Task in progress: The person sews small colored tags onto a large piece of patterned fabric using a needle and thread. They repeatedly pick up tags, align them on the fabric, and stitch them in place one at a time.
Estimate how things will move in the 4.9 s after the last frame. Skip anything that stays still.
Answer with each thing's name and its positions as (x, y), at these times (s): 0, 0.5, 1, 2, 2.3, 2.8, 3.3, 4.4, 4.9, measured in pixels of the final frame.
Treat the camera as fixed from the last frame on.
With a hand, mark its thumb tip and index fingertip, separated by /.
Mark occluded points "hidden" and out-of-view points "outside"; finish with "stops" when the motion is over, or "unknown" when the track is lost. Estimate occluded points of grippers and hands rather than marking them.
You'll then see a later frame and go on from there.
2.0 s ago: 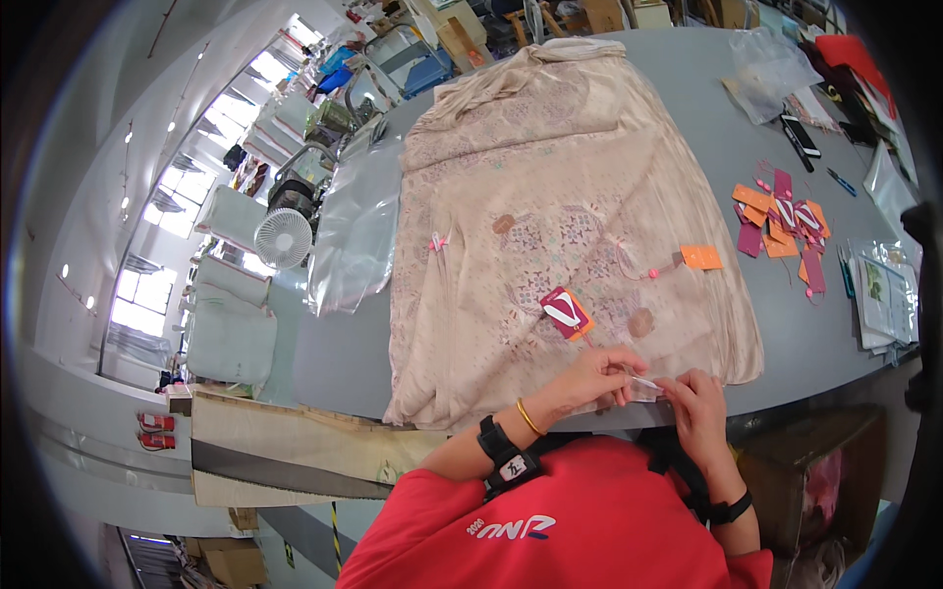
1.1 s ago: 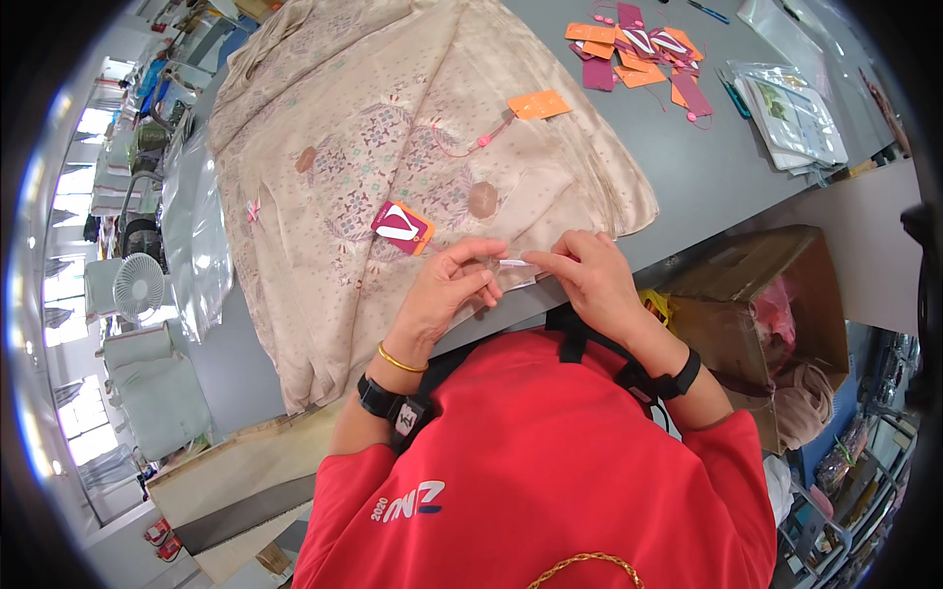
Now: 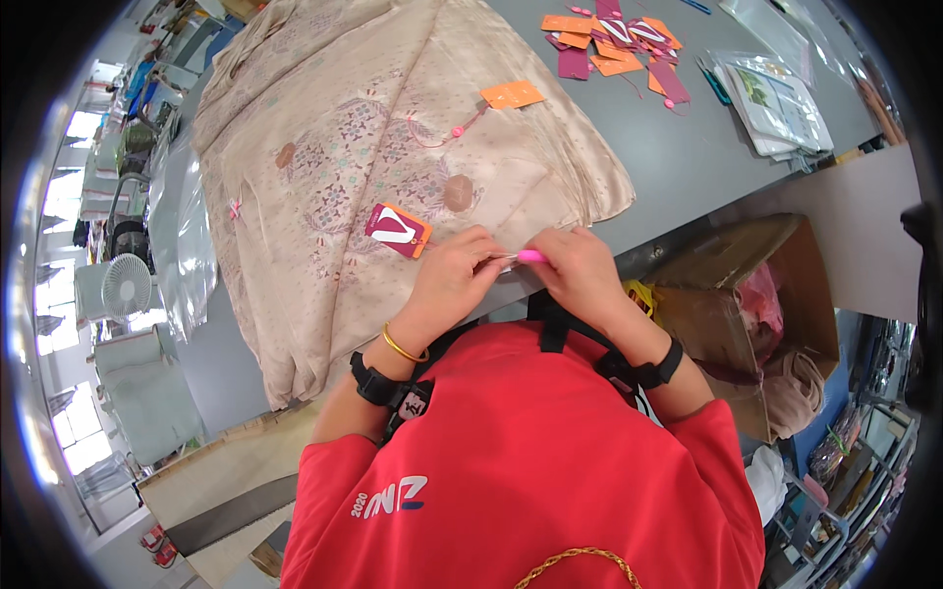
pink-handled hook needle: (529, 256) (546, 220) (544, 261) (524, 264) (502, 278) (494, 281) (494, 270) (541, 238) (513, 95)
magenta and orange hang tag set: (398, 231) (409, 243) (410, 250) (414, 273) (416, 276) (415, 275) (424, 267) (431, 185) hidden
beige patterned scarf: (401, 194) (388, 201) (398, 195) (396, 205) (398, 204) (396, 203) (396, 200) (412, 165) (371, 180)
left hand: (501, 263)/(499, 261) (468, 273)/(474, 273) (470, 276)/(476, 275) (471, 297)/(480, 294) (471, 293)/(481, 293) (476, 289)/(486, 292) (477, 291)/(485, 296) (472, 250)/(483, 213) (340, 189)/(345, 168)
right hand: (523, 269)/(530, 252) (525, 237)/(517, 253) (530, 268)/(534, 261) (510, 282)/(495, 276) (505, 293)/(486, 281) (495, 295)/(488, 281) (482, 293)/(489, 275) (526, 243)/(532, 235) (511, 107)/(520, 103)

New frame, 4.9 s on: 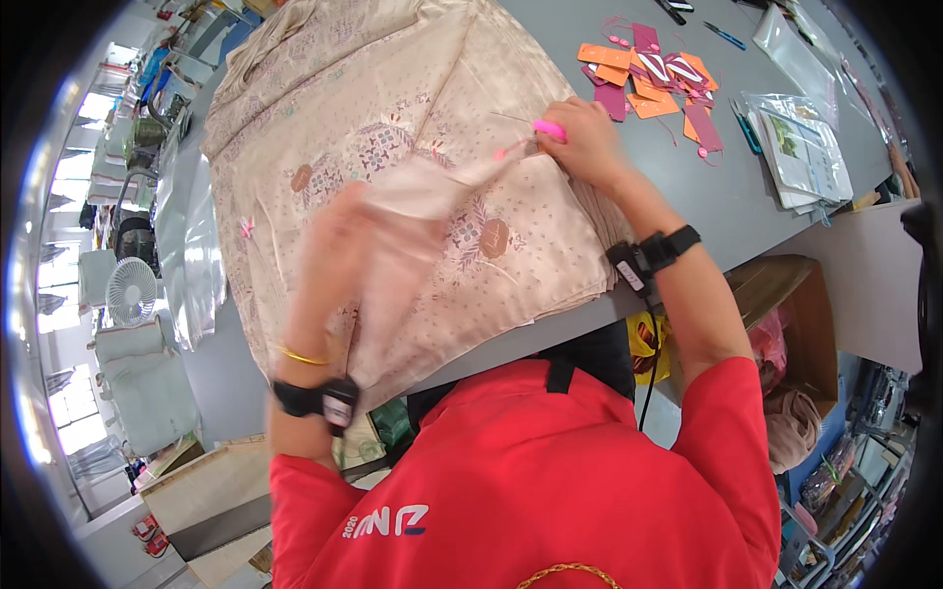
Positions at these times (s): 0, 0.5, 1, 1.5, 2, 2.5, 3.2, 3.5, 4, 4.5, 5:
pink-handled hook needle: (544, 128) (628, 228) (639, 237) (612, 244) (611, 210) (630, 222) (600, 292) (600, 301) (602, 298) (601, 295) (584, 304)
beige patterned scarf: (398, 228) (250, 244) (270, 289) (270, 289) (270, 289) hidden hidden hidden hidden hidden hidden
beige patterned scarf: (494, 258) (494, 258) (436, 236) (438, 243) (441, 240) (444, 241) (439, 230) (438, 230) (440, 227) (443, 227) (430, 240)
left hand: (360, 221)/(365, 198) (247, 196)/(250, 196) (502, 325)/(494, 294) (382, 202)/(384, 199) (474, 301)/(475, 284) (529, 325)/(526, 292) (514, 289)/(514, 284) (519, 293)/(520, 288) (527, 295)/(528, 289) (530, 297)/(530, 291) (540, 301)/(540, 295)
right hand: (541, 141)/(550, 138) (607, 230)/(621, 227) (601, 246)/(635, 263) (579, 250)/(604, 267) (578, 222)/(601, 234) (609, 221)/(624, 240) (603, 300)/(600, 293) (602, 309)/(601, 299) (609, 304)/(608, 296) (612, 301)/(608, 292) (592, 307)/(591, 298)

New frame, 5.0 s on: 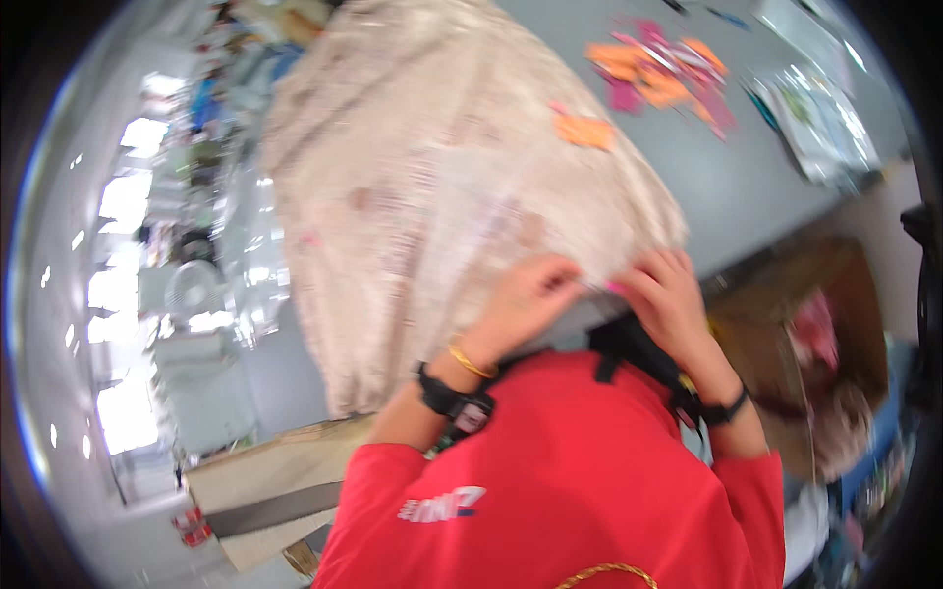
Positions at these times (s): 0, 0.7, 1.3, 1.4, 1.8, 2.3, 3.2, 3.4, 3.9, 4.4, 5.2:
pink-handled hook needle: (616, 287) (592, 288) (579, 308) (581, 311) (592, 311) (609, 286) hidden hidden hidden (591, 289) (590, 283)
orange and magenta hang tag set: (584, 131) (584, 131) (584, 133) (586, 139) (593, 145) (453, 90) (475, 234) (475, 234) (465, 242) (466, 253) (468, 254)
beige patterned scarf: (471, 236) (466, 232) (502, 221) (513, 221) (483, 248) (476, 229) (447, 232) (453, 233) (471, 240) (472, 226) (472, 225)
left hand: (575, 287)/(575, 282) (590, 295)/(588, 264) (559, 109)/(558, 105) (576, 97)/(569, 92) (584, 91)/(578, 94) (439, 85)/(448, 77) (555, 272)/(567, 236) (557, 273)/(569, 238) (547, 290)/(560, 255) (548, 300)/(564, 265) (544, 299)/(559, 265)
right hand: (625, 290)/(622, 281) (605, 301)/(583, 282) (601, 314)/(579, 303) (601, 317)/(579, 306) (606, 315)/(588, 305) (616, 294)/(612, 287) (621, 278)/(611, 269) (625, 278)/(614, 270) (620, 288)/(614, 281) (604, 295)/(587, 284) (613, 296)/(583, 278)

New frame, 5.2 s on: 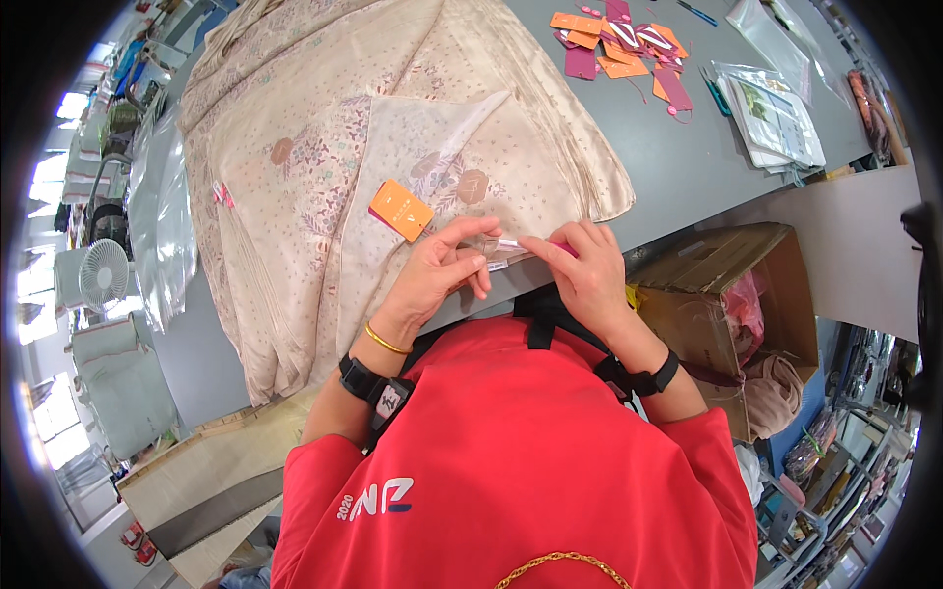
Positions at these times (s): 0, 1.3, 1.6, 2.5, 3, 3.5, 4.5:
pink-handled hook needle: (530, 246) (559, 256) (564, 256) (594, 253) (556, 241) (549, 238) (540, 229)
orange and magenta hang tag set: (401, 211) (413, 221) (414, 222) (426, 210) (427, 229) (441, 225) (450, 221)
left hand: (480, 261)/(496, 226) (518, 265)/(509, 256) (510, 259)/(505, 254) (508, 257)/(504, 254) (472, 278)/(472, 274) (488, 268)/(490, 276) (495, 251)/(503, 259)
right hand: (554, 259)/(525, 240) (556, 262)/(551, 248) (555, 260)/(553, 257) (557, 258)/(554, 266) (531, 254)/(524, 256) (519, 258)/(519, 257) (515, 248)/(521, 244)

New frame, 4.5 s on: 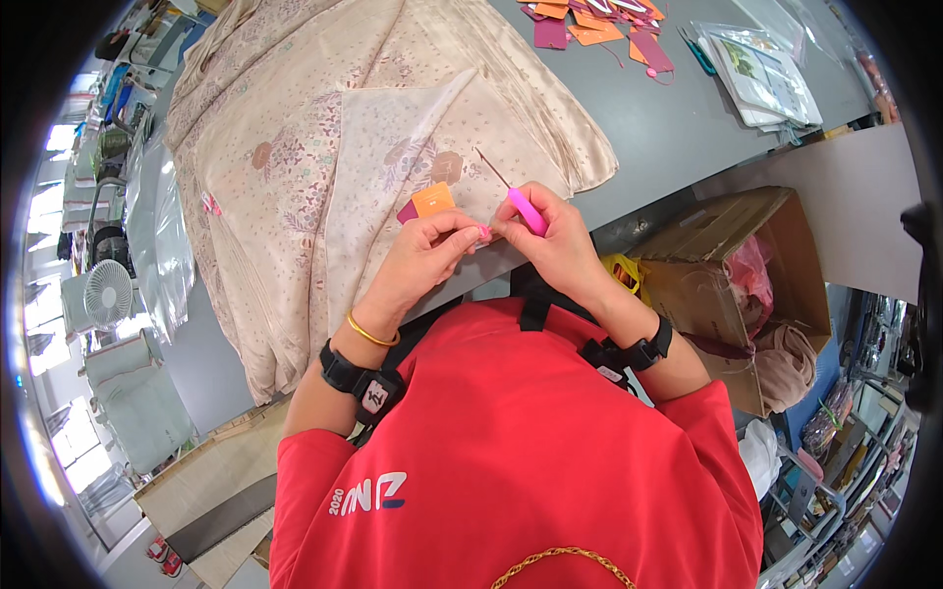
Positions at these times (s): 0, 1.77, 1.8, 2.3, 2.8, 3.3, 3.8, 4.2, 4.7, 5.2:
pink-handled hook needle: (520, 205) (515, 209) (515, 209) (506, 208) (389, 90) (539, 194) (555, 188) (617, 191) (548, 211) (497, 140)
orange and magenta hang tag set: (427, 205) (422, 201) (422, 201) (427, 205) (430, 217) (429, 166) (431, 137) hidden hidden hidden
beige patterned scarf: (389, 174) (387, 174) (387, 174) (386, 174) (372, 180) (397, 184) (338, 189) (254, 218) (225, 244) (225, 244)
left hand: (476, 231)/(486, 239) (484, 235)/(487, 242) (485, 235)/(488, 243) (482, 240)/(488, 249) (486, 272)/(482, 263) (434, 209)/(438, 196) (434, 185)/(439, 149) (231, 163)/(236, 167) (335, 235)/(329, 217) (404, 195)/(404, 200)
right hand: (496, 226)/(502, 221) (501, 234)/(507, 224) (499, 235)/(507, 224) (490, 240)/(501, 229) (395, 110)/(407, 96) (519, 221)/(520, 190) (536, 183)/(532, 165) (595, 189)/(597, 195) (538, 225)/(537, 200) (490, 159)/(509, 144)

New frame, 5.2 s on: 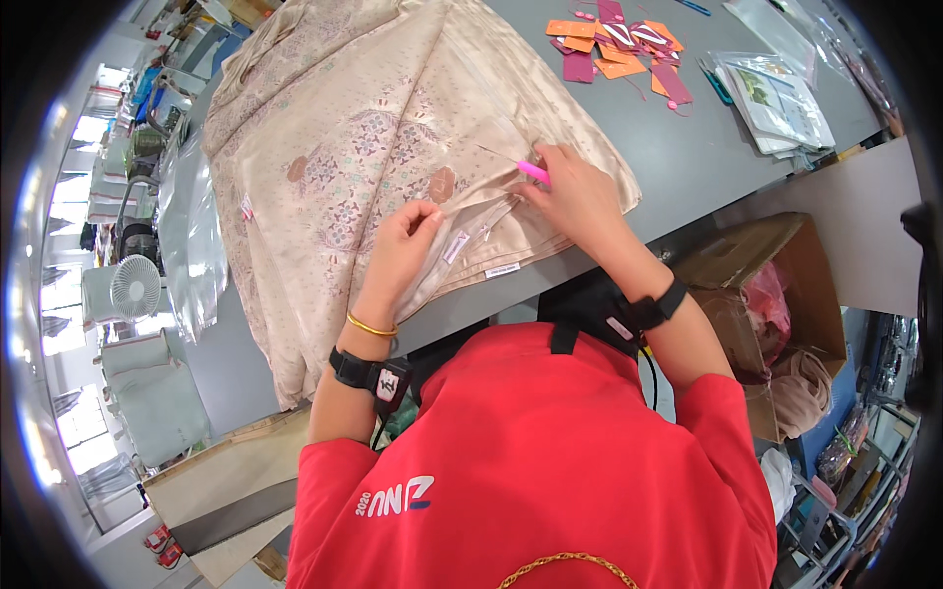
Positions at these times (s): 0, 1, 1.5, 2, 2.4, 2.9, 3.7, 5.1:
pink-handled hook needle: (529, 169) (464, 244) (501, 265) (561, 69) (631, 54) (559, 129) (522, 233) (557, 260)
magenta and orange hang tag set: (578, 65) (578, 65) (578, 65) (564, 52) (576, 67) (476, 177) stops
left hand: (440, 217)/(440, 222) (430, 207)/(437, 212) (492, 271)/(491, 260) (467, 241)/(467, 233) (484, 199)/(477, 161) (421, 218)/(421, 199) (505, 264)/(502, 254) (490, 272)/(489, 271)
right hand: (522, 187)/(540, 173) (474, 247)/(473, 233) (508, 267)/(514, 257) (565, 81)/(588, 75) (592, 59)/(583, 69) (539, 134)/(553, 134) (529, 247)/(532, 230) (562, 267)/(568, 257)

